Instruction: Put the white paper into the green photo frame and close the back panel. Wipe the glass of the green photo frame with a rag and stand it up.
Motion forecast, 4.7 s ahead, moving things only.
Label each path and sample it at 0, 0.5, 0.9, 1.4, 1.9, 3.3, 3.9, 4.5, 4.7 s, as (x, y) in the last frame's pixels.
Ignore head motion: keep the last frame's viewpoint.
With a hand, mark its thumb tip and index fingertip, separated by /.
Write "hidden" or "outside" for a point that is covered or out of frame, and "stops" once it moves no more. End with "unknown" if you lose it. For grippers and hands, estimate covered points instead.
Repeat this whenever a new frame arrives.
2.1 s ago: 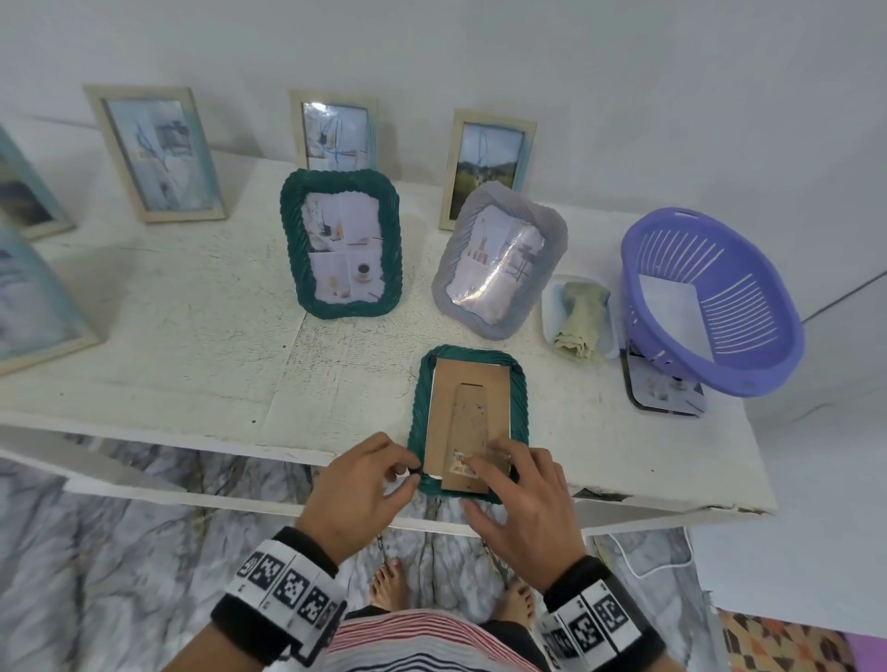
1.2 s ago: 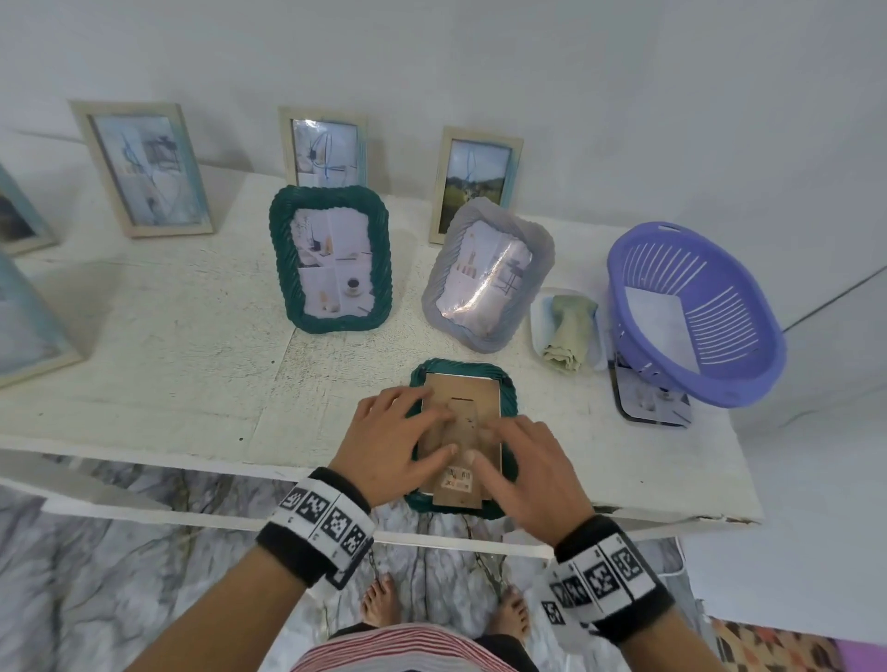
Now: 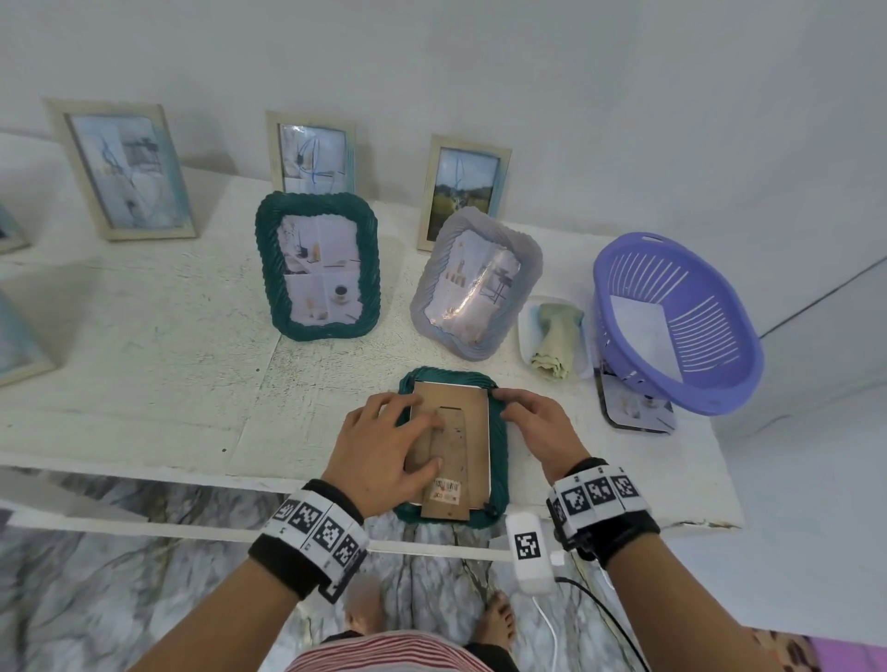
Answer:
pale green rag: (556, 341) (556, 341) (556, 341) (556, 341) (556, 341) (556, 341) (552, 316) (548, 349) (472, 397)
left hand: (439, 462)/(438, 428) (440, 461)/(444, 420) (440, 461)/(446, 417) (421, 413)/(410, 381) (430, 411)/(417, 379) (391, 444)/(401, 406) (411, 522)/(405, 416) (414, 537)/(399, 409) (419, 533)/(398, 413)
right hand: (503, 413)/(489, 396) (506, 416)/(487, 393) (485, 424)/(484, 393) (454, 452)/(462, 408) (452, 451)/(460, 410) (503, 437)/(488, 423) (538, 335)/(551, 329) (553, 374)/(554, 340) (488, 423)/(472, 383)

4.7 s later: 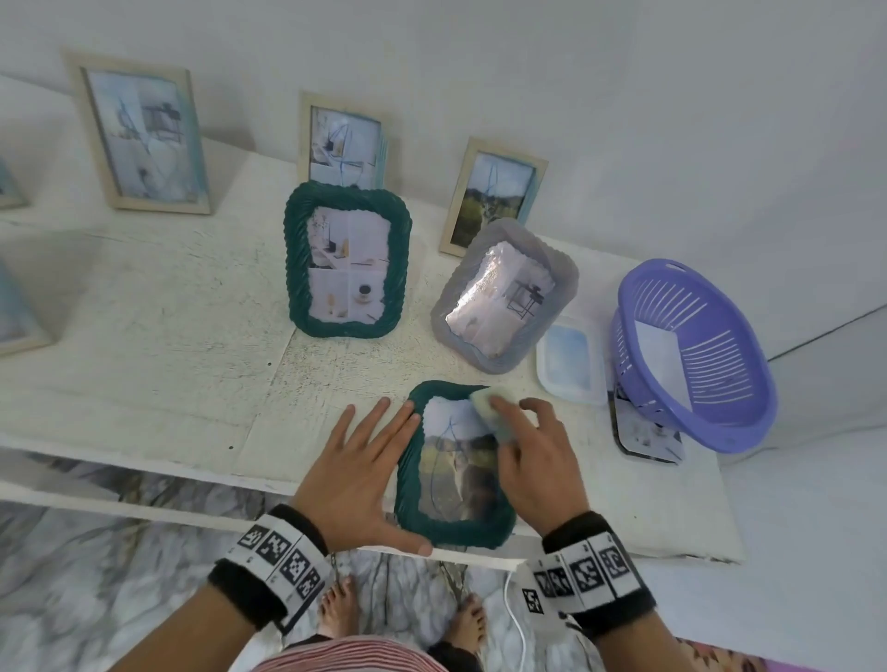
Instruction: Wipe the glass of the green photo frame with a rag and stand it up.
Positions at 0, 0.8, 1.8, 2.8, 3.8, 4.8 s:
pale green rag: (491, 412) (447, 424) (457, 487) (479, 492) (477, 472) (481, 478)
right hand: (507, 441)/(493, 399) (459, 458)/(439, 440) (475, 522)/(443, 499) (505, 528)/(473, 503) (496, 505)/(469, 481) (500, 491)/(473, 486)

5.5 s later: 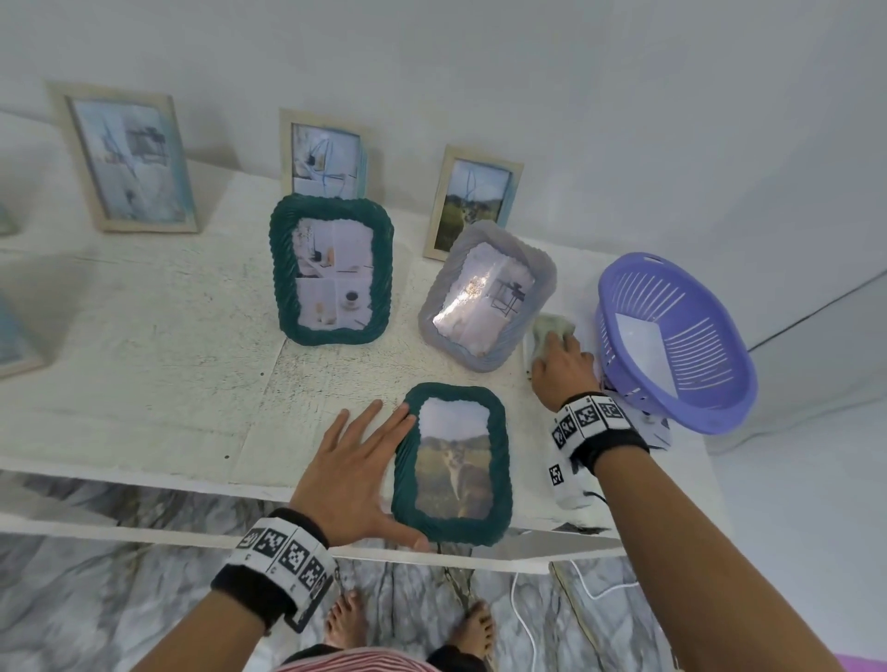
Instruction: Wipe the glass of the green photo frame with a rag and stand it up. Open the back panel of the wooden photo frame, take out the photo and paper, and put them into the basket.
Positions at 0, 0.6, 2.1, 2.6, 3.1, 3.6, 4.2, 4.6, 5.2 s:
green photo frame with cat picture: (452, 464) (451, 464) (515, 443) (345, 417) (134, 271) (154, 262) stops
pale green rag: (552, 333) (551, 356) stops
light wooden photo frame: (13, 342) (13, 342) (13, 342) (13, 342) (13, 342) (13, 342) (13, 342) (13, 342) outside
interior collage photo: hidden hidden outside outside outside outside outside outside (29, 334)
left hand: (430, 542)/(411, 411) (431, 540)/(411, 419) (547, 455)/(472, 369) (226, 356)/(297, 348) (16, 179)/(119, 225) (59, 192)/(128, 236) (61, 362)/(83, 351) outside outside
right hand: (544, 362)/(550, 341) (493, 462)/(511, 428) (564, 411)/(542, 439) (414, 347)/(364, 338) (178, 217)/(167, 233) (195, 229)/(205, 239) (165, 348)/(184, 366) outside/(11, 267) (96, 297)/(102, 306)

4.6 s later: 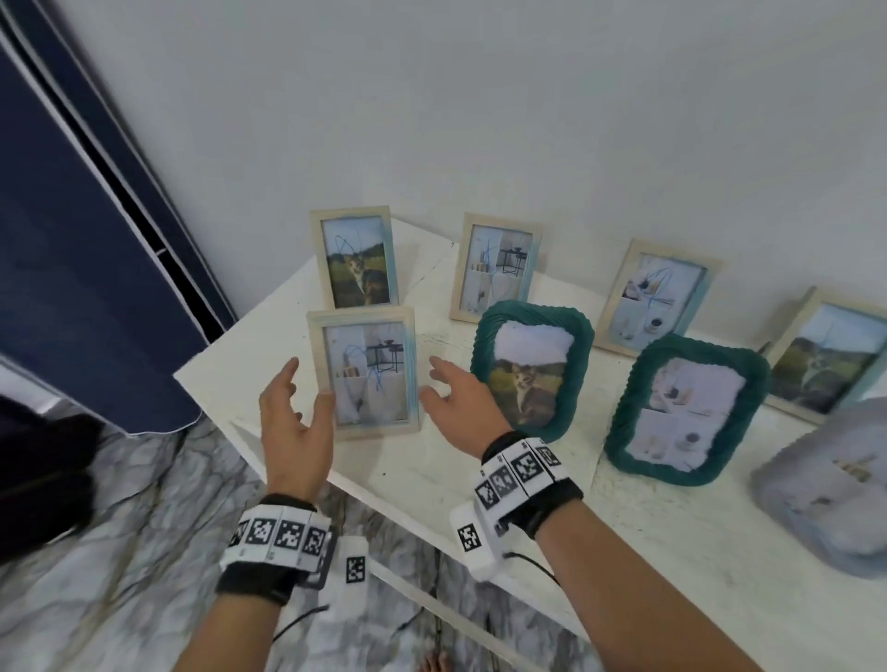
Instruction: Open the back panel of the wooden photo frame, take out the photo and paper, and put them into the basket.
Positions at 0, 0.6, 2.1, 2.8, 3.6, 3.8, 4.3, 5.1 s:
light wooden photo frame: (366, 373) (468, 430) (843, 667) (811, 667) (807, 665) (807, 664) outside outside
brown back panel of wooden frame: hidden hidden outside outside outside (824, 671) outside outside
interior collage photo: (367, 373) (465, 429) hidden hidden hidden hidden hidden hidden
left hand: (324, 390)/(297, 361) (413, 429)/(412, 404) (777, 632)/(772, 614) (759, 634)/(742, 609) (772, 633)/(743, 624) (771, 623)/(736, 622) (776, 633)/(738, 628) (771, 642)/(742, 639)
right hand: (421, 386)/(431, 356) (525, 414)/(531, 423) outside outside outside/(874, 640) outside/(872, 641) outside/(872, 652) (842, 593)/(840, 596)

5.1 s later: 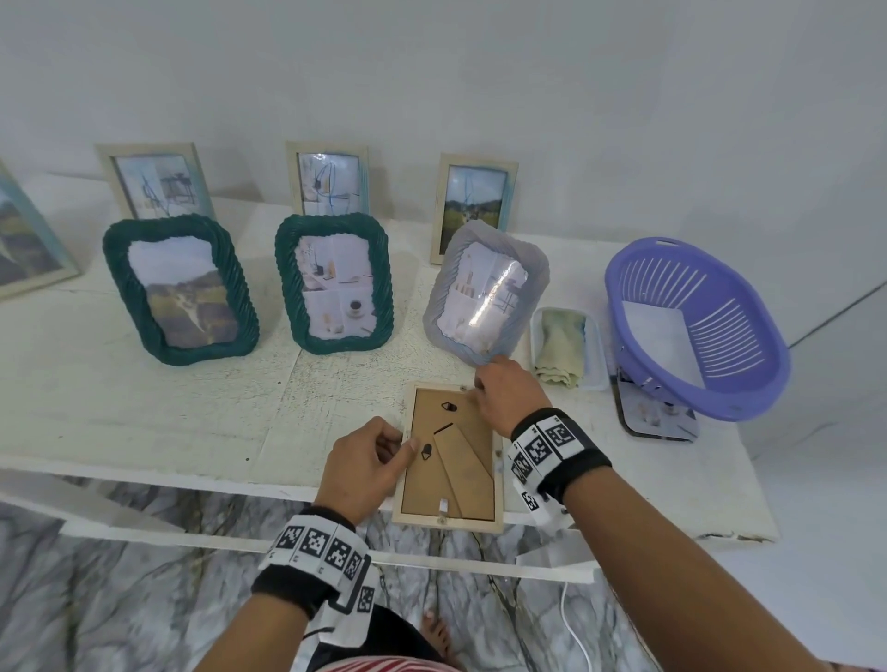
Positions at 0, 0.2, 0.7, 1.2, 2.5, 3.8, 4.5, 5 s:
brown back panel of wooden frame: (452, 454) (450, 455) (448, 452) (445, 451) (544, 455) (558, 454) stops
interior collage photo: hidden hidden hidden hidden (447, 453) (439, 448) (446, 440) (443, 415)
left hand: (416, 437)/(400, 444) (416, 437)/(399, 442) (415, 435)/(403, 422) (414, 436)/(402, 423) (398, 444)/(399, 425) (399, 443)/(400, 427) (415, 428)/(418, 408) (423, 418)/(432, 413)
right hand: (474, 383)/(481, 388) (475, 384)/(481, 387) (442, 500)/(462, 501) (426, 524)/(434, 520) (546, 474)/(574, 457) (406, 497)/(450, 399) (421, 479)/(457, 388) (453, 446)/(494, 384)

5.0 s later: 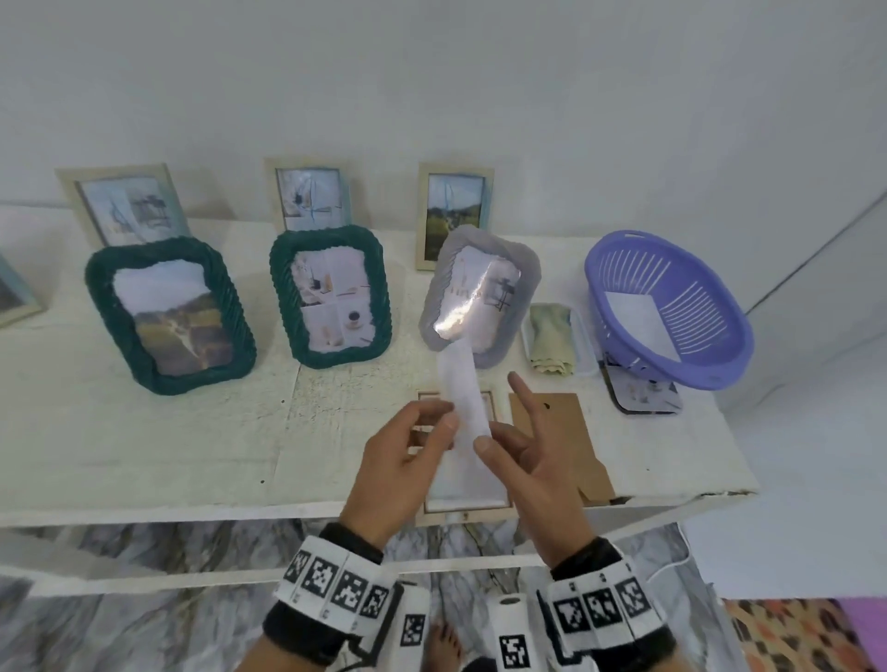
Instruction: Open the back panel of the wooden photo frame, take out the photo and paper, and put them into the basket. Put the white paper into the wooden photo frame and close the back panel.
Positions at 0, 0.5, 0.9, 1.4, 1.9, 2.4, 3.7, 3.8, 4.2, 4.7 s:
interior collage photo: (464, 413) (505, 403) (600, 382) (651, 388) (652, 395) stops
white paper sheet: (640, 324) (640, 324) (640, 324) (640, 324) (640, 324) (641, 333) (669, 299) (635, 316) (492, 400) (465, 450)
purple plastic basket: (668, 309) (668, 309) (695, 299) (722, 294) (701, 301) (677, 313) stops
left hand: (450, 417)/(454, 412) (482, 398)/(496, 394) (582, 375)/(579, 371) (630, 358)/(616, 367) (598, 356)/(602, 362) (620, 333)/(601, 317) (631, 301)/(632, 289) (595, 318)/(605, 313) (451, 400)/(455, 397) (417, 458)/(416, 429)
right hand: (481, 440)/(511, 378) (593, 395)/(594, 367) (682, 368)/(682, 353) (707, 355)/(692, 342) (682, 369)/(663, 360) (634, 297)/(633, 277) (692, 250)/(683, 232) (663, 262)/(660, 235) (538, 406)/(530, 399) (504, 444)/(500, 427)

